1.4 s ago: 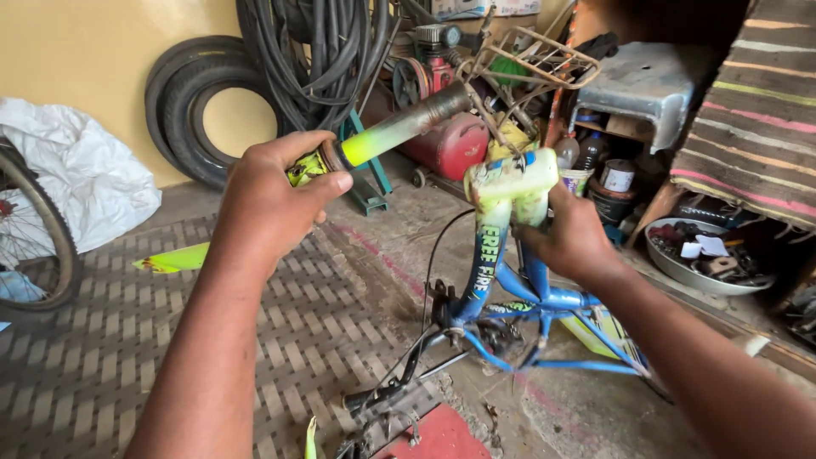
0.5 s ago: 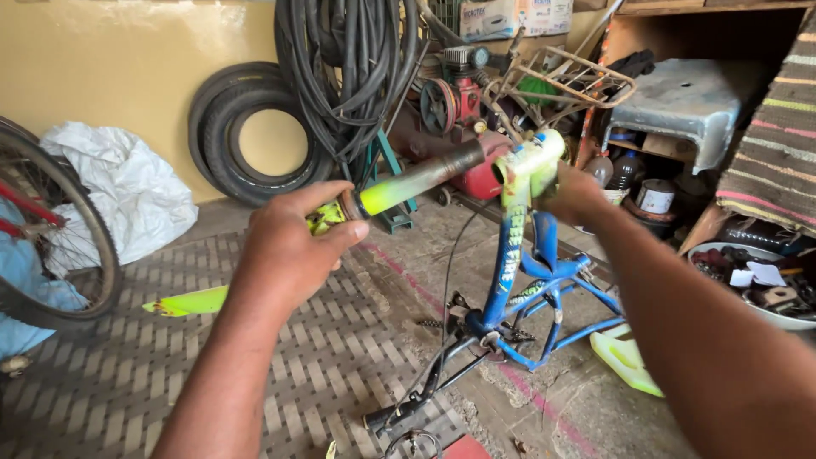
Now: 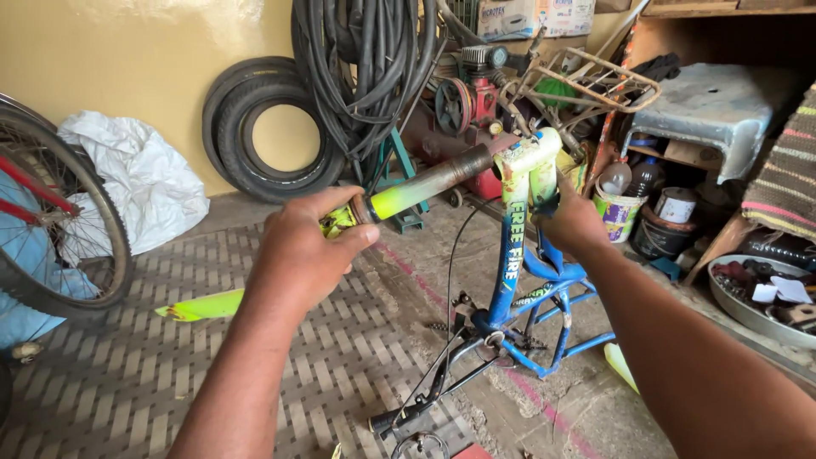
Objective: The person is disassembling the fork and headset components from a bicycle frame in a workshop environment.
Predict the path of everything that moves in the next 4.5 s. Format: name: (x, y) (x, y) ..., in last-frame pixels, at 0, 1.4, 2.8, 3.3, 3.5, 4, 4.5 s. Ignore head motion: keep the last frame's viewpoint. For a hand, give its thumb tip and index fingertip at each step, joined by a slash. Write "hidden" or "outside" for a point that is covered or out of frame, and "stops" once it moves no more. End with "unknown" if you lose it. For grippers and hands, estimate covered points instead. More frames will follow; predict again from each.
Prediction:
neon yellow bicycle fork with steerer tube: (339, 221) (401, 295) outside (530, 452) (530, 454) outside outside
blue bicycle frame: (529, 268) (563, 340) stops
headset bearing ring: (363, 209) (425, 289) hidden (544, 412) (549, 417) (624, 378) (773, 347)
left hand: (375, 230)/(356, 185) (431, 318)/(416, 281) outside/(578, 438) outside/(531, 407) outside/(522, 400) outside/(542, 419) outside/(528, 414)
right hand: (534, 219)/(562, 177) (580, 336)/(617, 304) (743, 331)/(749, 281) (589, 421)/(566, 384) outside/(541, 425) (630, 399)/(604, 378) outside/(790, 352)

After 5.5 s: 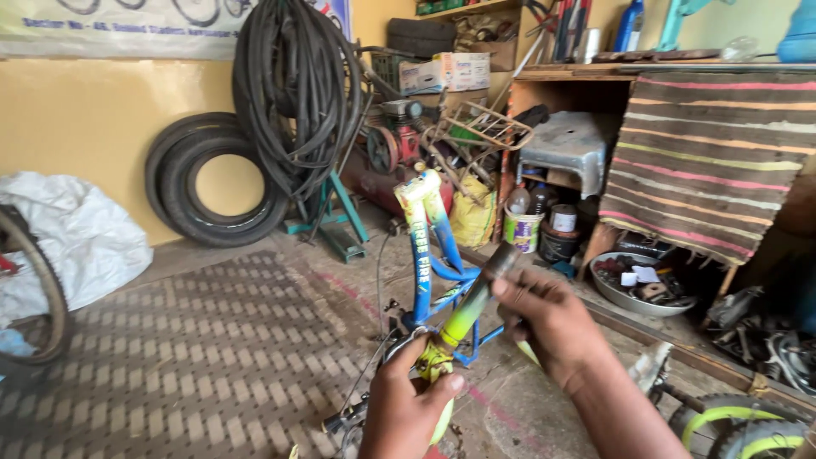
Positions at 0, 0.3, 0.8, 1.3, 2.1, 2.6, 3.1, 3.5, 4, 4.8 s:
neon yellow bicycle fork with steerer tube: (436, 361) (430, 369) (397, 350) (378, 339) (377, 341) (369, 312) (355, 292) (426, 260) (417, 275) (408, 265)
headset bearing ring: (537, 260) (536, 260) (481, 283) hidden hidden hidden hidden hidden hidden hidden
left hand: (457, 378)/(444, 342) (448, 388)/(428, 340) (402, 351)/(407, 331) (345, 335)/(374, 305) (359, 322)/(377, 313) (343, 301)/(358, 283) (339, 268)/(335, 263) (352, 194)/(386, 195) (371, 129)/(402, 163) (369, 142)/(353, 154)
right hand: (496, 287)/(489, 282) (557, 252)/(534, 260) (490, 295)/(478, 293) (486, 302)/(465, 301) outside (480, 402)/(471, 407) (434, 381)/(444, 314) (481, 328)/(468, 298) (456, 350)/(457, 311) (439, 405)/(436, 352)

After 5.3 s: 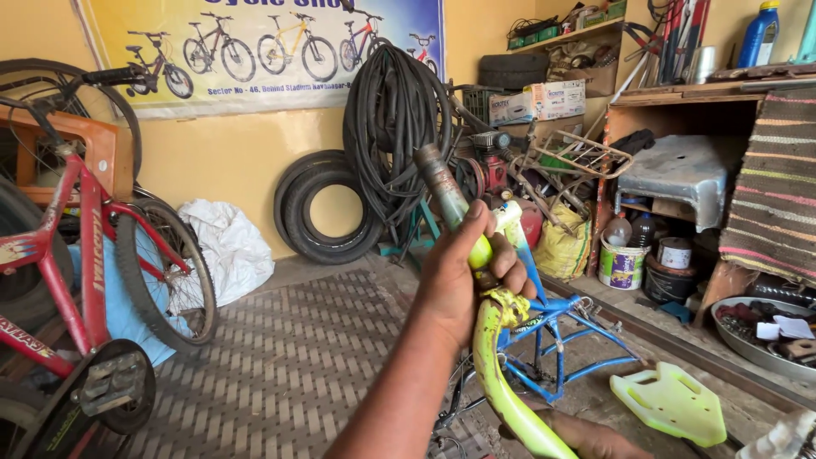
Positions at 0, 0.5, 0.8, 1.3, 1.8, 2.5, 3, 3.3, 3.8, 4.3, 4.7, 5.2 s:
neon yellow bicycle fork with steerer tube: (504, 306) (516, 314) (526, 314) (528, 306) (521, 317) (590, 352) (603, 308) (583, 296) (560, 308) (538, 325) (539, 329) (534, 336)
broken-off neon yellow fork leg: outside outside outside outside outside outside (421, 412) (450, 379) (479, 418) (495, 432) (496, 437) (498, 445)
left hand: (477, 207)/(495, 238) (474, 201)/(516, 231) (487, 204)/(523, 222) (489, 205)/(517, 224) (492, 243)/(513, 250) outside unknown
right hand: (542, 449)/(522, 415) (599, 426)/(558, 411) (645, 403)/(578, 434) (629, 393)/(578, 438) (608, 414)/(571, 424) outside/(654, 439) (670, 400)/(637, 375) (659, 372)/(617, 363) (633, 380)/(593, 359) (619, 381)/(570, 360) (621, 389)/(576, 386) (605, 402)/(571, 369)

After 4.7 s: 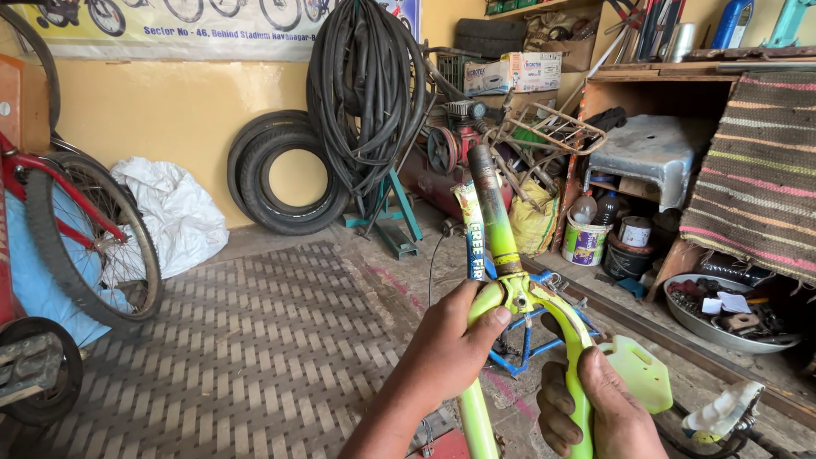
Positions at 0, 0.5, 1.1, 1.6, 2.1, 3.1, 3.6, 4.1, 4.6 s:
neon yellow bicycle fork with steerer tube: (516, 293) (512, 300) (502, 317) (499, 324) (496, 326) (446, 349) (456, 325) (469, 329) (483, 342)
broken-off neon yellow fork leg: (472, 402) (473, 410) (469, 422) (465, 430) (463, 442) (496, 388) (532, 358) (569, 378) (578, 407)
left hand: (506, 310)/(500, 296) (522, 319)/(506, 304) (490, 275)/(496, 320) (498, 280)/(506, 312) (503, 287)/(503, 310) (441, 306)/(458, 333) (426, 264)/(460, 280) (456, 268)/(475, 274) (478, 278)/(496, 284)
right hand: (596, 351)/(550, 350) (579, 365)/(545, 333) (572, 375)/(537, 348) (563, 377)/(535, 353) (574, 366)/(542, 392) (499, 406)/(507, 353) (515, 386)/(526, 384) (546, 361)/(541, 340) (540, 368)/(527, 339)

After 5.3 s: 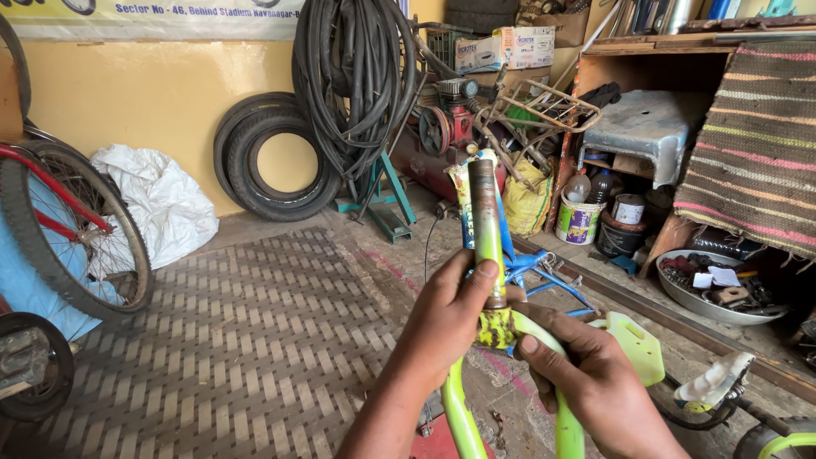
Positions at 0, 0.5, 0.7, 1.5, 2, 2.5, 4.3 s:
neon yellow bicycle fork with steerer tube: (493, 328) (532, 325) (564, 309) (568, 299) (558, 296) (389, 307) (240, 435)
broken-off neon yellow fork leg: (564, 389) (594, 420) (618, 413) (620, 410) (609, 405) (446, 392) outside
left hand: (491, 261)/(505, 265) (522, 286)/(529, 291) (540, 324)/(544, 310) (525, 316)/(540, 309) (558, 314)/(555, 307) (416, 318)/(410, 301) outside/(313, 425)
right hand: (524, 345)/(507, 307) (542, 335)/(533, 324) (572, 318)/(557, 318) (575, 307)/(555, 308) (569, 312)/(560, 294) (420, 301)/(431, 253) unknown

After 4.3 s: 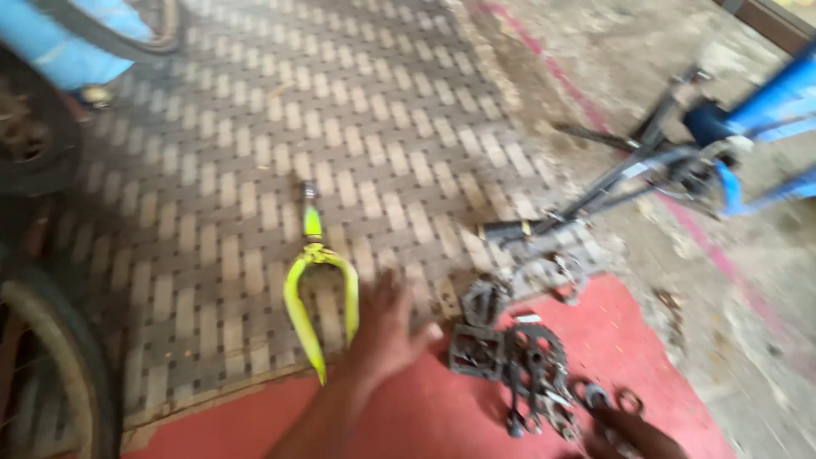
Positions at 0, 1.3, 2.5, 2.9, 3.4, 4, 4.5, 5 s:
dark threaded headset cup: (593, 395) (593, 395) (593, 395) (602, 400) (601, 409) (570, 411) (592, 387) (742, 435)
rusty metal headset ring: (629, 403) (629, 403) (675, 427) hidden hidden hidden hidden hidden
rusty metal headset ring: (608, 439) (608, 439) (608, 439) (608, 439) (608, 439) (631, 449) hidden hidden
rusty metal headset ring: outside outside outside outside outside outside (669, 432) hidden
left hand: (429, 326)/(403, 272) (489, 380)/(485, 352) (532, 315)/(525, 300) (589, 391)/(591, 378) (587, 395)/(590, 391) (560, 389)/(560, 372) (556, 358)/(593, 358) (560, 343)/(562, 331)

